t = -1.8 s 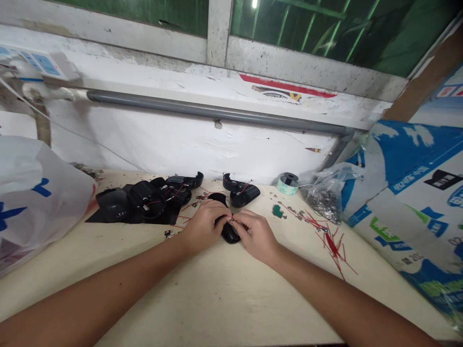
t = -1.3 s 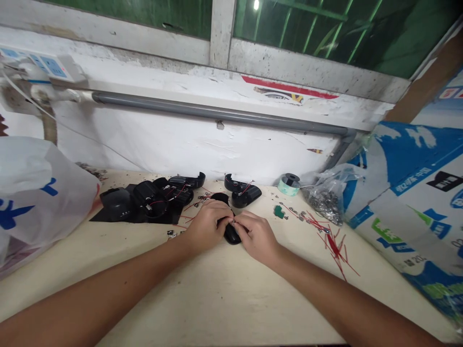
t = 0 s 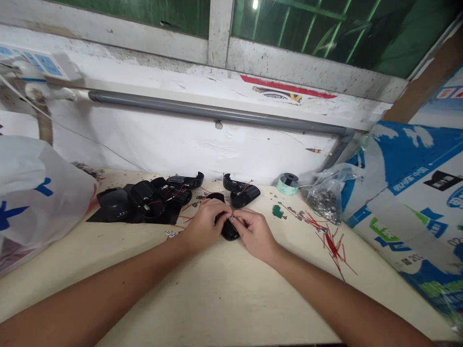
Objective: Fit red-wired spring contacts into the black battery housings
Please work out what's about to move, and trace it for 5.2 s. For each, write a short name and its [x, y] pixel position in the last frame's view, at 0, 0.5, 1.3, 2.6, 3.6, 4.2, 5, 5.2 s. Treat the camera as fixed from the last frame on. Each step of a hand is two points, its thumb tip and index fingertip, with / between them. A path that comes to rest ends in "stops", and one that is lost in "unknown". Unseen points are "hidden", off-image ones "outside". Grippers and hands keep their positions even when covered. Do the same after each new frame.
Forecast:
black battery housing: [226, 223] [226, 223] [226, 223] [227, 220] [225, 216] [229, 213] stops
red-wired spring contact: [232, 214] [232, 214] [232, 215] [233, 212] [223, 203] [225, 201] [228, 206] [230, 204]
left hand: [227, 212]/[232, 217] [228, 213]/[232, 219] [229, 213]/[232, 221] [229, 213]/[233, 215] [220, 202]/[226, 196] [222, 202]/[224, 199] [224, 205]/[233, 204] [227, 207]/[234, 202]
right hand: [232, 217]/[236, 230] [233, 217]/[236, 229] [232, 218]/[237, 231] [233, 215]/[233, 219] [220, 234]/[231, 198] [230, 226]/[231, 200] [233, 228]/[229, 204] [234, 225]/[233, 202]

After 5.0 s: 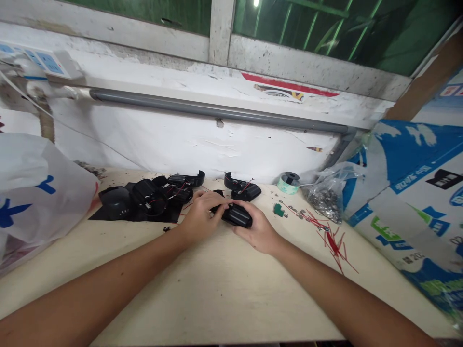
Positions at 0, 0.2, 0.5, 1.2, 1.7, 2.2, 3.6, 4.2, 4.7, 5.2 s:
left hand: [225, 204]/[234, 202] [228, 205]/[236, 200] [226, 205]/[235, 202] [236, 215]/[237, 215] [235, 212]/[237, 206] [228, 202]/[230, 200] [226, 200]/[230, 201] [217, 197]/[230, 194] [223, 203]/[231, 206] [223, 203]/[228, 205]
right hand: [235, 227]/[231, 202] [235, 224]/[234, 200] [237, 222]/[236, 198] [236, 221]/[239, 195] [236, 221]/[238, 195] [233, 227]/[234, 198] [234, 224]/[236, 197] [234, 224]/[235, 197] [234, 231]/[230, 202] [234, 230]/[228, 206]

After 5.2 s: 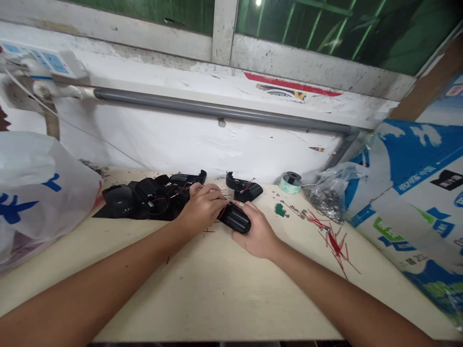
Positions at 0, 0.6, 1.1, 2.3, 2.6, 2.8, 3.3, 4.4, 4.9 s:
black battery housing: [229, 213] [230, 214] [231, 214] [231, 211] [231, 211] [231, 211] [230, 211] [232, 208] [240, 201]
red-wired spring contact: hidden hidden hidden hidden hidden hidden hidden [228, 205] [240, 202]
left hand: [225, 202]/[230, 204] [225, 201]/[230, 203] [224, 202]/[228, 206] [231, 203]/[234, 206] [229, 203]/[230, 208] [229, 204]/[227, 208] [229, 204]/[228, 209] [219, 190]/[224, 188] [237, 209]/[231, 189]
right hand: [236, 229]/[229, 205] [236, 230]/[230, 201] [235, 230]/[230, 202] [233, 226]/[233, 198] [232, 226]/[232, 198] [234, 227]/[233, 198] [233, 226]/[233, 198] [237, 227]/[234, 199] [255, 195]/[249, 195]

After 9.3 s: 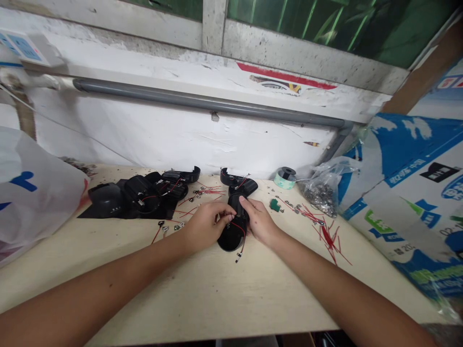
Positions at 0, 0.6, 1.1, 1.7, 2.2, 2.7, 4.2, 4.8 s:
left hand: [230, 215]/[237, 215] [230, 213]/[233, 216] [231, 211]/[233, 214] [233, 218]/[233, 220] [232, 214]/[232, 216] [231, 216]/[233, 218] [231, 216]/[234, 220] [230, 211]/[230, 209]
right hand: [238, 196]/[237, 210] [238, 197]/[236, 209] [237, 198]/[236, 211] [239, 198]/[236, 210] [238, 199]/[235, 210] [238, 199]/[235, 210] [238, 198]/[236, 208] [248, 193]/[244, 205]

